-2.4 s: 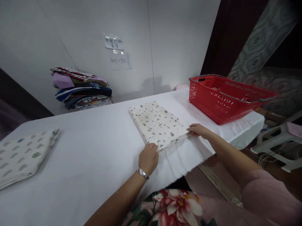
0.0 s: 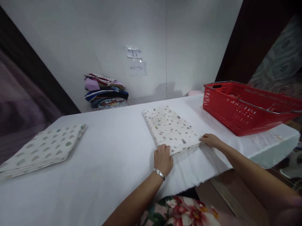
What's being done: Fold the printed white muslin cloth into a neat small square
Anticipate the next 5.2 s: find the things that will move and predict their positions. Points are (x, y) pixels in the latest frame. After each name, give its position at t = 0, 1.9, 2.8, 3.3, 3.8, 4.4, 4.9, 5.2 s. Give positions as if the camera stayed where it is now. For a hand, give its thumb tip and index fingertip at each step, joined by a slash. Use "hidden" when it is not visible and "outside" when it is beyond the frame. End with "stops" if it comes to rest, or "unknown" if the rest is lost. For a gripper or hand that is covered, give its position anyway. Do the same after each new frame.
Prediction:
white muslin cloth with small assorted prints: (170, 127) (139, 138) (142, 139) (140, 138) stops
right hand: (200, 139)/(202, 141) (174, 120)/(176, 122) (179, 141)/(179, 142) (173, 148)/(170, 146) (173, 146)/(170, 143) (177, 146)/(173, 145) (179, 153)/(172, 148) (180, 151)/(172, 148)

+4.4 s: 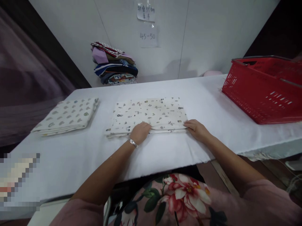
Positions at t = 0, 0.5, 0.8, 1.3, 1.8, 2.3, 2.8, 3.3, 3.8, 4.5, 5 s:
white muslin cloth with small assorted prints: (148, 116) (149, 116) (150, 116) (155, 110) (159, 129) (152, 134) (142, 127) (143, 126) (171, 118) (173, 116) (185, 133)
left hand: (150, 128)/(151, 128) (144, 135)/(148, 127) (122, 135)/(129, 127) (110, 124)/(115, 116) (104, 115)/(112, 111) (118, 127)/(122, 127) (111, 130)/(113, 129) (111, 130)/(114, 128) (167, 142)/(166, 141) (167, 135)/(169, 138) (147, 110)/(149, 112)
right hand: (188, 127)/(183, 125) (189, 133)/(183, 128) (190, 131)/(182, 128) (198, 114)/(190, 109) unknown

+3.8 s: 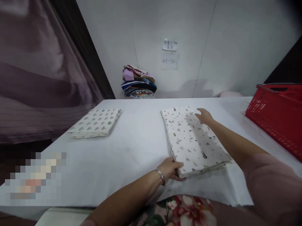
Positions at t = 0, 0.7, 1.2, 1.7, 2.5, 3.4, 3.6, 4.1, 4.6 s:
white muslin cloth with small assorted prints: (191, 138) (194, 137) (206, 158) (205, 118) (171, 129) stops
left hand: (186, 166)/(184, 164) (186, 157)/(188, 160) (165, 126)/(166, 128) (149, 92)/(148, 90) (136, 140)/(134, 139) (174, 144)/(175, 143) stops
right hand: (196, 113)/(197, 109) (196, 169)/(189, 155) unknown

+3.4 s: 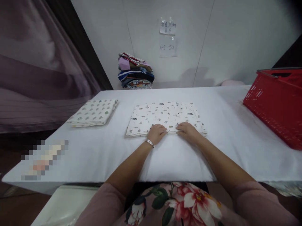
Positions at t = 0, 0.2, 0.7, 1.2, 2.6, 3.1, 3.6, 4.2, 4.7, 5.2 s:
left hand: (167, 131)/(168, 131) (167, 130)/(167, 131) (166, 130)/(167, 131) (167, 132)/(168, 131) (167, 133)/(168, 131) (168, 131)/(168, 132) (167, 132)/(168, 131) (158, 134)/(160, 132) (133, 135)/(134, 134) (134, 134)/(136, 133)
right hand: (177, 132)/(175, 130) (179, 130)/(176, 131) (179, 130)/(176, 131) (179, 131)/(175, 131) (180, 133)/(176, 131) (182, 131)/(177, 131) (179, 132)/(174, 130) (165, 133)/(163, 132) (162, 134)/(161, 132) (158, 132)/(157, 133)

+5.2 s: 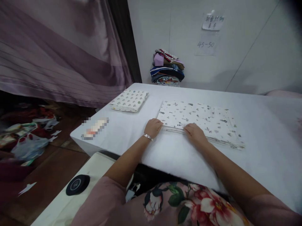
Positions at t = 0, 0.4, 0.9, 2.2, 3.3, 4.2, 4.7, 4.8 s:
white muslin cloth with small assorted prints: (197, 121) (197, 121) (197, 121) (196, 121) (189, 118) (187, 117) stops
left hand: (162, 125)/(163, 125) (160, 129)/(161, 127) (156, 127)/(160, 126) (151, 127)/(155, 126) (181, 132)/(182, 126) stops
right hand: (185, 129)/(183, 131) (184, 132)/(182, 131) (189, 133)/(183, 130) (185, 134)/(179, 131) (251, 147)/(247, 146) (237, 139)/(244, 146) (235, 139)/(245, 145) (234, 141)/(245, 147)

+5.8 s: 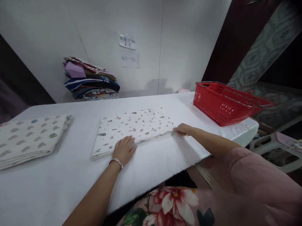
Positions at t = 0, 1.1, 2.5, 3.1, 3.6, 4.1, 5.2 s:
white muslin cloth with small assorted prints: (134, 129) (134, 128) (134, 129) (134, 129) (134, 129) (134, 129) (143, 128)

